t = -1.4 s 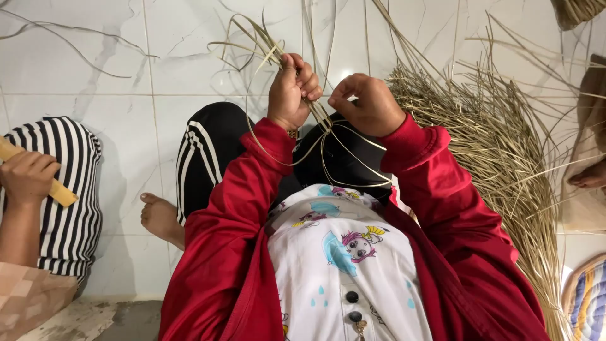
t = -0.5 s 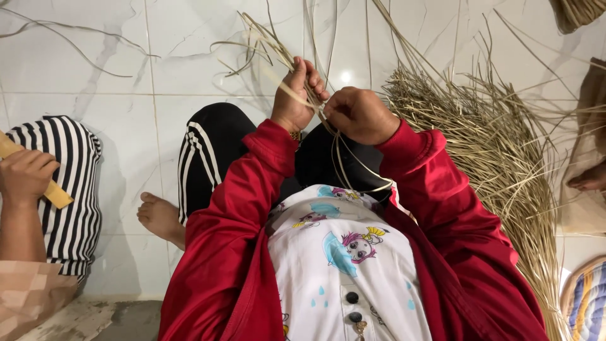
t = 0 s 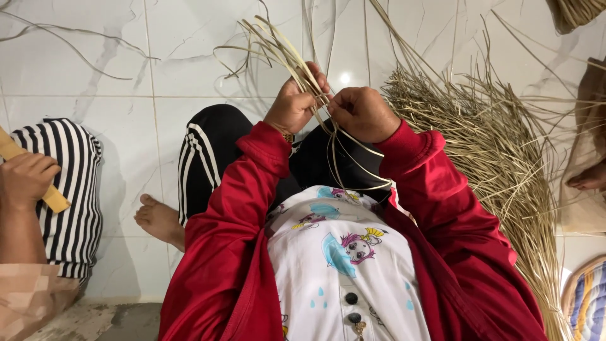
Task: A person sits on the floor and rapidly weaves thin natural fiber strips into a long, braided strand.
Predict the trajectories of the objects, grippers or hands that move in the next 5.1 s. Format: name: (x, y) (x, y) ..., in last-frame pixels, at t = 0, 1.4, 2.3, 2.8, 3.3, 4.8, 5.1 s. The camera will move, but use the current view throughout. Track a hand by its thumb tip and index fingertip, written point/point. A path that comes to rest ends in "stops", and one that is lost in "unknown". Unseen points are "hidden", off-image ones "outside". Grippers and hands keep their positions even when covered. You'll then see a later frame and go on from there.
partly braided bunch of fiber strips: (319, 106) (320, 113) (322, 117) (320, 119) (319, 119) (323, 114) (321, 114)
left hand: (312, 101)/(317, 68) (329, 91)/(332, 84) (323, 93)/(330, 82) (323, 100)/(332, 83) (326, 105)/(335, 81) (326, 84)/(334, 81) (311, 66)/(326, 80)
right hand: (336, 113)/(335, 117) (327, 116)/(329, 115) (335, 112)/(331, 106) (332, 125)/(336, 125) (331, 128)/(327, 126) (334, 116)/(336, 112) (330, 122)/(335, 126)

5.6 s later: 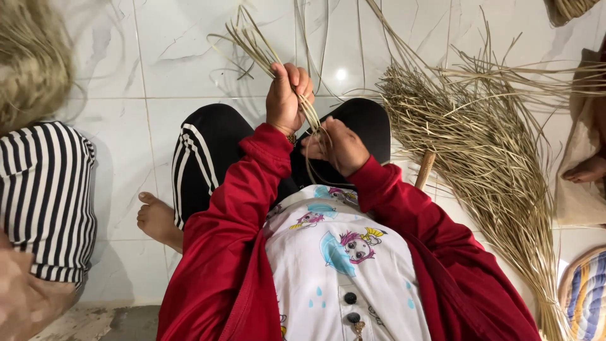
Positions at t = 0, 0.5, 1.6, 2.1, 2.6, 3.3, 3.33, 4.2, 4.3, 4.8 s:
partly braided bunch of fiber strips: (312, 118) (313, 124) (330, 125) (333, 126) (328, 129) (322, 124) (322, 124) (320, 116) stops
left hand: (269, 64)/(294, 82) (275, 63)/(293, 81) (320, 113)/(324, 114) (327, 118)/(323, 130) (314, 106)/(336, 103) (308, 75)/(321, 78) (306, 74)/(320, 78) (297, 65)/(312, 70) (293, 64)/(309, 69) (296, 60)/(311, 66)
right hand: (332, 117)/(323, 130) (311, 142)/(304, 135) (334, 131)/(326, 138) (333, 129)/(332, 139) (328, 136)/(330, 146) (327, 137)/(323, 146) (327, 137)/(322, 146) (331, 127)/(327, 135) (330, 128)/(326, 135) (322, 125)/(315, 128)

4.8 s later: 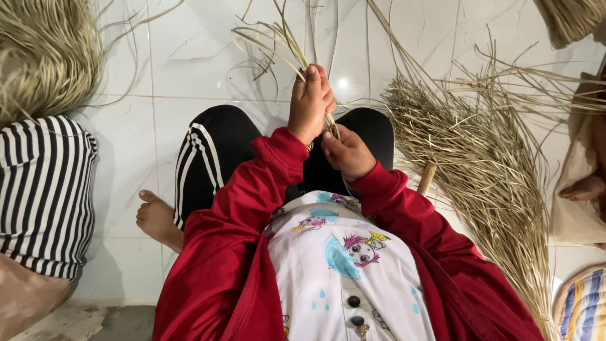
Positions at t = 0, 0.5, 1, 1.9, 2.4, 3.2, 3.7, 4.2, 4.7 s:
partly braided bunch of fiber strips: (330, 123) (325, 120) (325, 116) (322, 114) (320, 121) (323, 122) (324, 125) (325, 122) (328, 121)
left hand: (308, 67)/(322, 74) (310, 61)/(321, 69) (313, 62)/(326, 74) (289, 58)/(320, 75) (281, 54)/(304, 71) (300, 66)/(320, 83) (325, 71)/(329, 72) (311, 60)/(327, 69) (302, 59)/(318, 68)
right hand: (328, 132)/(321, 135) (345, 122)/(347, 111) (329, 122)/(332, 114) (324, 125)/(331, 118) (328, 174)/(332, 133) (335, 116)/(335, 98) (285, 183)/(269, 169) (338, 133)/(339, 133) (338, 143)/(341, 142)

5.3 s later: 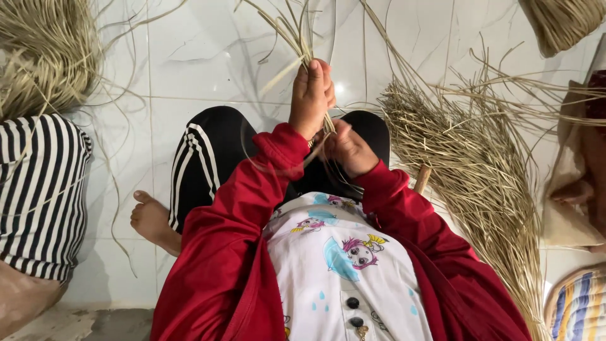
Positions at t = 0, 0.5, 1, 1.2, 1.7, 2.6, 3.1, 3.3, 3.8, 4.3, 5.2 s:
partly braided bunch of fiber strips: (328, 123) (327, 118) (330, 116) (330, 115) (327, 123) (317, 132) (322, 132) (321, 134) (327, 131) (330, 131) (319, 131)
left hand: (313, 63)/(326, 73) (318, 65)/(330, 73) (321, 69)/(335, 79) (322, 73)/(334, 78) (312, 73)/(332, 80) (301, 75)/(323, 78) (308, 75)/(331, 79) (317, 77)/(337, 83) (273, 92)/(315, 89) (294, 76)/(311, 85) (274, 75)/(288, 81)
right hand: (346, 126)/(321, 124) (333, 131)/(332, 125) (334, 129)/(336, 129) (335, 131)/(336, 130) (329, 131)/(333, 131) (442, 145)/(460, 110) (431, 132)/(440, 125) (332, 147)/(348, 98) (321, 133)/(322, 146) (379, 219)/(379, 208) (325, 147)/(325, 154)

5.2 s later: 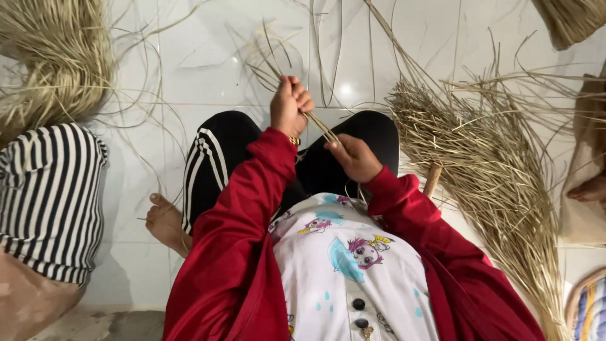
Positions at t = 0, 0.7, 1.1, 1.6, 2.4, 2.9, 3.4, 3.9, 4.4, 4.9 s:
partly braided bunch of fiber strips: (324, 130) (325, 123) (344, 129) (332, 133) (328, 124) (324, 130) (330, 142) (326, 138) (340, 131) (344, 120)
single thin fiber strip: (371, 55) (371, 55) (371, 55) (371, 55) (371, 55) (371, 55) (371, 55) (371, 55) (361, 31) (382, 38)
left hand: (278, 76)/(292, 81) (250, 30)/(257, 33) (299, 69)/(322, 97) (302, 73)/(317, 78) (310, 80)/(322, 87) (290, 85)/(308, 84) (304, 97)/(317, 100) (317, 98)/(324, 103) (338, 108)/(326, 107) (345, 88)/(329, 72)
right hand: (330, 145)/(330, 153) (358, 161)/(357, 172) (348, 137)/(338, 150) (392, 225)/(392, 217) (338, 141)/(337, 144) (324, 156)/(328, 157) (455, 228)/(454, 220) (374, 107)/(364, 106) (379, 78)/(383, 75) (387, 77)/(388, 72)

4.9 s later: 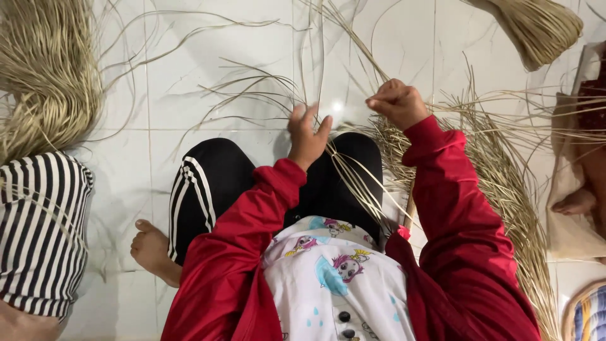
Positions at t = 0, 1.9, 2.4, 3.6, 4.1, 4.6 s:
single thin fiber strip: (355, 81) hidden (335, 59) (335, 92) (315, 95) (327, 121)
left hand: (330, 118)/(313, 103) (341, 123)/(334, 130) (318, 124)/(315, 125) (111, 80)/(89, 56) (322, 115)/(326, 105) (327, 116)/(331, 115)
right hand: (368, 106)/(369, 101) (485, 8)/(483, 16) (362, 86)/(365, 80) (365, 119)/(365, 122) (342, 109)/(337, 110) (349, 117)/(350, 117)

